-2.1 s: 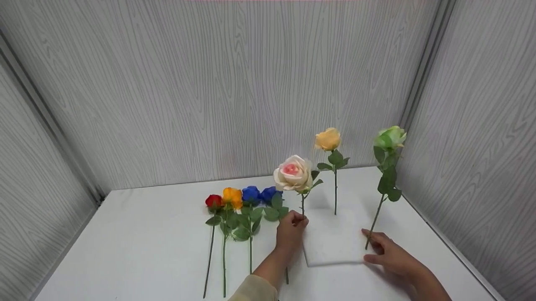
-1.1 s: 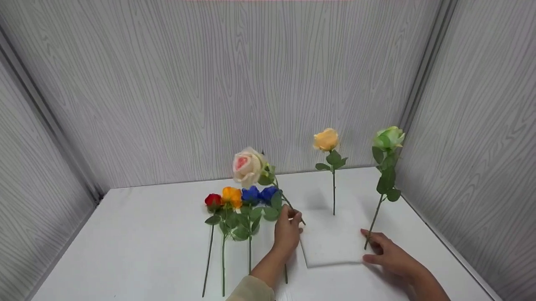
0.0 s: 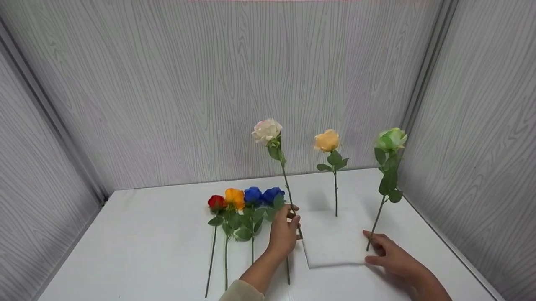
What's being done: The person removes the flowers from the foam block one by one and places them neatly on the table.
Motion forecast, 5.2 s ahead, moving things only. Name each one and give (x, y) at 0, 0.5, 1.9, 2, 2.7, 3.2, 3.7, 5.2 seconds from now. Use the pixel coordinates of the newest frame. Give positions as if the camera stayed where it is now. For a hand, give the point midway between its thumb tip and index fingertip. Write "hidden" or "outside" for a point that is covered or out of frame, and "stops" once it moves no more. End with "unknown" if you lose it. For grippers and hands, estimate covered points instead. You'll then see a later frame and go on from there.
cream rose with pink center: (282, 166) (279, 170) (271, 181) (270, 181) (271, 188) (263, 191) (256, 195) (232, 204)
left hand: (296, 209) (292, 206) (277, 214) (276, 215) (272, 221) (265, 223) (256, 228) (232, 234)

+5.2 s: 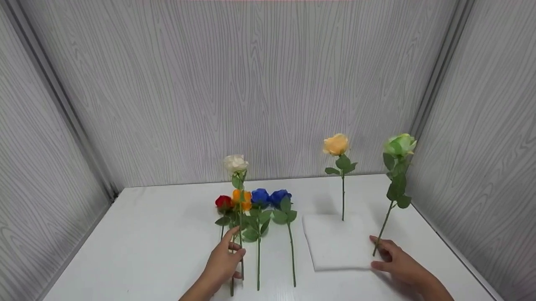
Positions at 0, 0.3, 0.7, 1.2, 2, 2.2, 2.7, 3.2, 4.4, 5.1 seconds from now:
cream rose with pink center: (240, 205) (236, 206) (224, 207) (217, 211) (204, 222) (202, 226) (202, 230) stops
left hand: (239, 234) (233, 235) (222, 235) (215, 239) (202, 247) (198, 250) (194, 256) (193, 257) (223, 237) (269, 225)

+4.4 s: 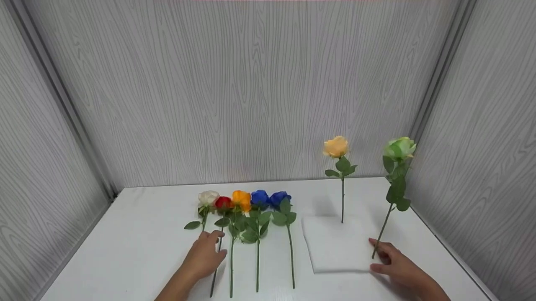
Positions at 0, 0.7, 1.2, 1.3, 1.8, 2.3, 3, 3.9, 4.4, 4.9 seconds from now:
light green rose: (395, 190) (395, 190) (395, 190) (395, 190) (395, 190) (395, 190) (395, 190) (379, 189) (364, 194) (340, 197)
left hand: (223, 238) (269, 227) (309, 231) (315, 233) (337, 238) (354, 239) (369, 241) (370, 239) (370, 240) (366, 237)

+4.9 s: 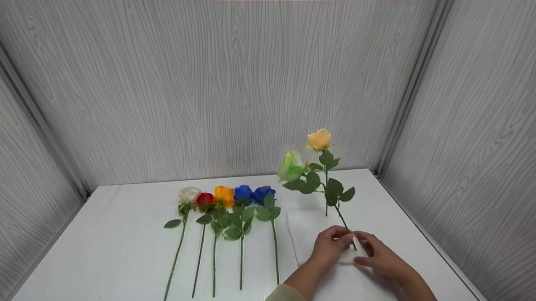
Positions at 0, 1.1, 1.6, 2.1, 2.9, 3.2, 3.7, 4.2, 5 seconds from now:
light green rose: (324, 190) (303, 188) (303, 183) (303, 185) (304, 191) (300, 190) (288, 191) (274, 189) (258, 194)
left hand: (349, 230) (330, 215) (321, 211) (313, 216) (310, 224) (304, 224) (289, 225) (275, 224) (256, 226)

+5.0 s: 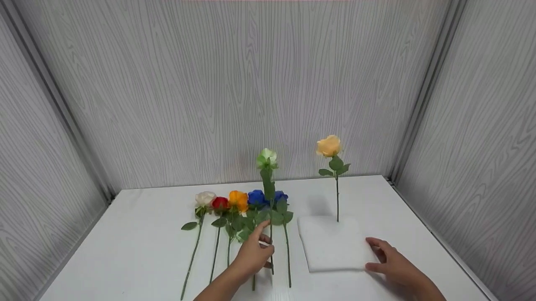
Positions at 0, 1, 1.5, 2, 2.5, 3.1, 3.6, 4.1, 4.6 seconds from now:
light green rose: (271, 198) (246, 203) (233, 208) (227, 210) (214, 211) (199, 214) (183, 221) (178, 225) (175, 229)
left hand: (269, 229) (245, 230) (230, 233) (222, 237) (210, 238) (196, 239) (181, 244) (174, 250) (171, 253)

